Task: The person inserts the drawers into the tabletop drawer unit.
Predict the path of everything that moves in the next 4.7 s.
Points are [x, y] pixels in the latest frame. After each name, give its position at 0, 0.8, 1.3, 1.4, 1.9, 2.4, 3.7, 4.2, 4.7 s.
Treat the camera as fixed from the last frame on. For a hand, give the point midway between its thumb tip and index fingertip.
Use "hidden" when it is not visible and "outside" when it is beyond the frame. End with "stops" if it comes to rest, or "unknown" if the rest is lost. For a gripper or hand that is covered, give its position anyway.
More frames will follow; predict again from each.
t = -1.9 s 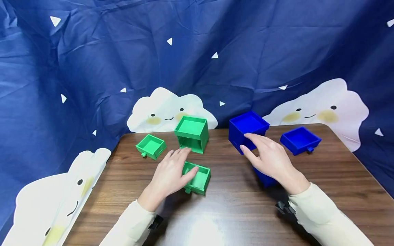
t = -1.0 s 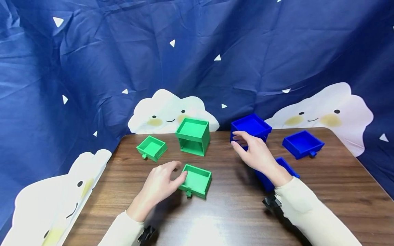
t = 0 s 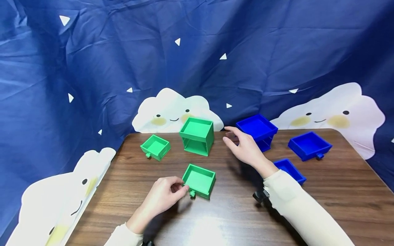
green plastic drawer with knob: [199, 180] [199, 180] [199, 180] [199, 180] [199, 180] [199, 178] [192, 167] [190, 162] [189, 158]
left hand: [191, 187] [193, 194] [197, 197] [198, 197] [199, 197] [199, 194] [194, 178] [192, 172] [192, 169]
right hand: [229, 133] [217, 131] [213, 130] stops

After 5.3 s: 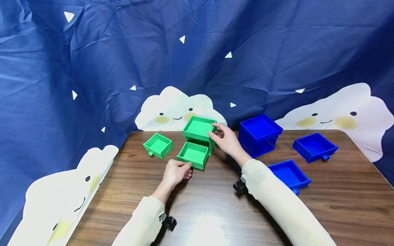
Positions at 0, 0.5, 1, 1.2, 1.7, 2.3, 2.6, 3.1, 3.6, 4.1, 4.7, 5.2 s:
green plastic drawer with knob: [193, 154] [194, 154] [195, 153] [195, 152] [196, 150] stops
left hand: [196, 165] [198, 164] [198, 163] [199, 162] [200, 159] [201, 156] [202, 154] [203, 152] [203, 151] [202, 152] [194, 154] [185, 154]

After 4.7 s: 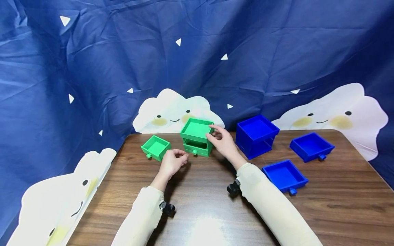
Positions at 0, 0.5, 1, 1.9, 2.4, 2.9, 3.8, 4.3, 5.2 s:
left hand: [192, 155] [183, 156] [174, 156] [160, 156] [154, 154] [152, 154] [154, 155] [155, 157] [158, 158]

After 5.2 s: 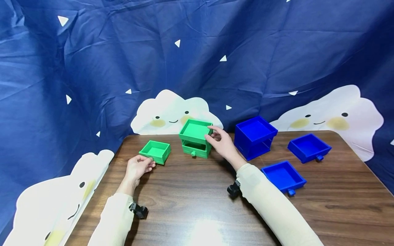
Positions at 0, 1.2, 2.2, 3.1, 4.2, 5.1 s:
green plastic drawer with knob: [155, 152] [167, 154] [180, 154] [187, 153] stops
left hand: [156, 159] [167, 163] [180, 164] [187, 163] [190, 163] [190, 160]

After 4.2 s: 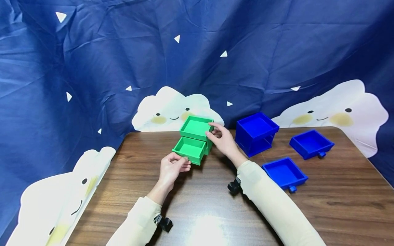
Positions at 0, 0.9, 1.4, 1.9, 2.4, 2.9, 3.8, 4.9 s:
green plastic drawer with knob: [189, 150] [189, 149] [189, 149] [190, 147] [192, 145] [192, 143] stops
left hand: [190, 160] [191, 158] [190, 157] [192, 154] [196, 150] [197, 147] [199, 143] [197, 150]

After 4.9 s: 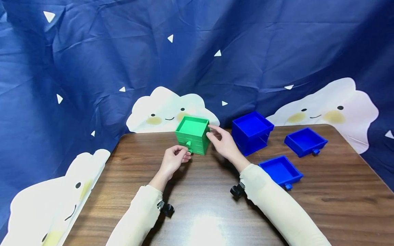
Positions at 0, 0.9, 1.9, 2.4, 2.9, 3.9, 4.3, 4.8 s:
left hand: [193, 150] [212, 153] [224, 148] [227, 146] [233, 142] [239, 129] [242, 128] [245, 125]
right hand: [212, 130] [224, 136] [235, 136] [240, 138] [247, 138] [267, 146] [276, 150] [288, 157]

